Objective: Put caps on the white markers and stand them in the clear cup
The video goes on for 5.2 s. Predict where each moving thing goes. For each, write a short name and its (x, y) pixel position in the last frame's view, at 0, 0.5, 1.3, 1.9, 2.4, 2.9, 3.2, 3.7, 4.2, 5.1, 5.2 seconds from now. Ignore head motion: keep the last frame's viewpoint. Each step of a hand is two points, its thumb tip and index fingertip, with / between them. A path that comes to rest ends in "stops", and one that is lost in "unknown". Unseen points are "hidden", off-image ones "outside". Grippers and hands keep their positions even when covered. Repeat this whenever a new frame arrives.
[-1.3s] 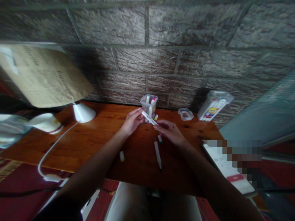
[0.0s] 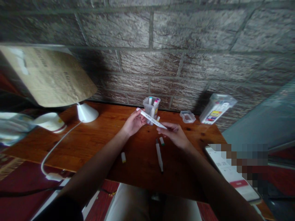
white marker with pink caps: (151, 118) (166, 119) (163, 93) (147, 110) stops
white cap with yellow end: (124, 157) (124, 157) (124, 157) (124, 157) (124, 157) (141, 139) (165, 127) (162, 134) stops
white marker with green tips: hidden (171, 138) (171, 138) (171, 138) (171, 138) (171, 138) (171, 138) (171, 138) (168, 136) (151, 134) (151, 135)
left hand: (142, 110)/(144, 111) (156, 130)/(157, 127) (152, 121)/(151, 126) (152, 122)/(151, 126) (152, 122)/(150, 126) (152, 121)/(152, 124) (153, 125)/(152, 128) (153, 125)/(152, 128) (155, 124)/(154, 128) (154, 134)/(159, 134) (154, 134)/(160, 134)
right hand: (158, 130)/(156, 126) (168, 119)/(166, 115) (164, 91)/(167, 91) (155, 97)/(155, 97) (127, 161)/(129, 158) (144, 142)/(147, 143) (165, 129)/(165, 126) (165, 129)/(167, 128) (164, 127)/(164, 127) (159, 129)/(154, 124) (158, 129)/(153, 124)

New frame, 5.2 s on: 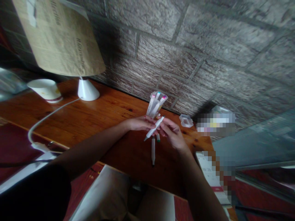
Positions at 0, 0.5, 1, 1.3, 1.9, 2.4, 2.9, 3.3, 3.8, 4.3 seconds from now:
white cap with green end: (158, 138) (158, 138) (158, 138) (158, 138) (159, 127) (164, 122) hidden hidden hidden hidden
left hand: (155, 128)/(159, 130) (155, 130)/(158, 132) (156, 125)/(158, 127) (157, 121)/(157, 123) (157, 122)/(159, 122) (157, 123)/(159, 123) (157, 127)/(158, 126) (156, 129)/(158, 126) (155, 132)/(158, 128) (153, 126)/(156, 128)
right hand: (161, 124)/(156, 119) (160, 125)/(155, 119) (162, 123)/(160, 121) (156, 134)/(157, 134) (158, 129)/(155, 126) (163, 122)/(163, 118) (165, 121)/(164, 118) (163, 124)/(163, 119) (159, 125)/(159, 124) (159, 127)/(158, 122)

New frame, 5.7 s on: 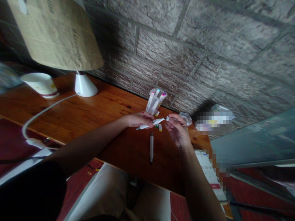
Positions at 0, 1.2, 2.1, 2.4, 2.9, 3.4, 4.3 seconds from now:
white marker with green tips: (151, 124) (154, 123) (169, 121) (170, 125) (161, 126) (159, 119) (161, 121)
white cap with green end: (168, 118) (167, 117) (179, 111) (179, 114) (179, 118) (178, 121) (176, 114)
left hand: (153, 127)/(154, 125) (156, 127)/(157, 124) (159, 120)/(157, 125) (159, 120)/(157, 124) (159, 128)/(158, 130) (158, 125)/(158, 127) (157, 128)/(157, 127)
right hand: (170, 121)/(170, 116) (159, 122)/(162, 114) (175, 113)/(173, 112) (182, 113)/(178, 119) (168, 115)/(165, 117) (175, 120)/(177, 116) (175, 116)/(178, 110)

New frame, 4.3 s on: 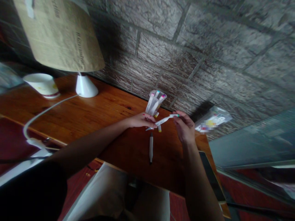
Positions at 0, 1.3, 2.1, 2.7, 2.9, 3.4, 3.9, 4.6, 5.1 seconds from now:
white marker with green tips: (160, 122) (162, 123) (165, 132) (163, 127) (158, 129) (157, 128) (158, 127) (162, 123) (170, 124)
white cap with green end: (176, 115) (173, 117) (176, 125) (174, 119) (168, 119) (167, 119) (167, 119) (171, 116) (180, 115)
left hand: (157, 128)/(157, 128) (157, 130)/(157, 128) (160, 127)/(156, 133) (159, 135)/(159, 135) (160, 131)/(160, 133) (159, 131)/(160, 130) (160, 130)/(160, 129) (160, 128)/(160, 129) (162, 123)/(159, 128)
right hand: (174, 117)/(177, 112) (185, 114)/(164, 114) (181, 116)/(173, 124) (179, 112)/(170, 119) (172, 114)/(169, 118) (170, 115)/(168, 116) (171, 115)/(166, 118) (162, 119)/(169, 110) (174, 115)/(181, 108)

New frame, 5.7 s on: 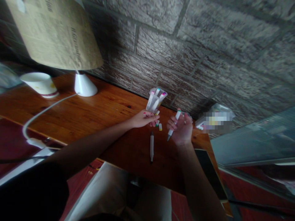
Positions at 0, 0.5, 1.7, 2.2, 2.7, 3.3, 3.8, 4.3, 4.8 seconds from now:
white marker with green tips: (174, 126) (174, 128) (169, 129) (168, 126) (159, 110) (149, 106) (147, 102) (147, 102) (151, 105)
white cap with green end: (178, 114) (183, 119) (179, 122) (180, 120) (167, 100) (150, 91) (145, 87) (144, 88) (148, 91)
left hand: (161, 118)/(158, 123) (161, 119)/(157, 124) (161, 120)/(157, 125) (162, 124)/(159, 128) (156, 112)/(158, 113) (153, 108)/(151, 106) (150, 105)/(149, 104) (151, 107)/(149, 105) (153, 110)/(153, 106)
right hand: (184, 111)/(178, 112) (188, 111)/(179, 123) (182, 113)/(175, 124) (185, 111)/(176, 121) (164, 116)/(161, 117) (157, 121)/(157, 116) (156, 124)/(157, 115) (154, 124)/(155, 117) (156, 122)/(155, 116)

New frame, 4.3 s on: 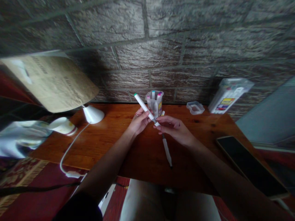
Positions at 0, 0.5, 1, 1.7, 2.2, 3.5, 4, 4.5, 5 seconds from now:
white marker with green tips: (146, 109) (150, 110) (152, 112) (157, 118) (159, 122) (161, 122) (163, 111) (168, 112) (174, 111)
white cap with green end: (137, 97) (142, 98) (147, 98) (147, 107) (149, 114) (147, 112) (143, 109) hidden hidden
white cap with green end: (157, 125) (159, 123) (159, 128) (168, 131) (169, 130) (172, 130) (177, 112) (182, 108) (190, 108)
left hand: (151, 112)/(148, 110) (153, 114)/(153, 110) (156, 116)/(157, 113) (146, 104)/(153, 110) (148, 104)/(155, 113) (151, 110)/(155, 112) (149, 108)/(151, 109) (159, 120)/(157, 115) (155, 114)/(158, 113)
right hand: (159, 128)/(157, 121) (160, 126)/(157, 119) (158, 128)/(154, 121) (161, 122)/(158, 126) (162, 121)/(157, 126) (163, 119)/(161, 121) (169, 115)/(170, 109) (170, 115)/(171, 108) (176, 113)/(180, 101)

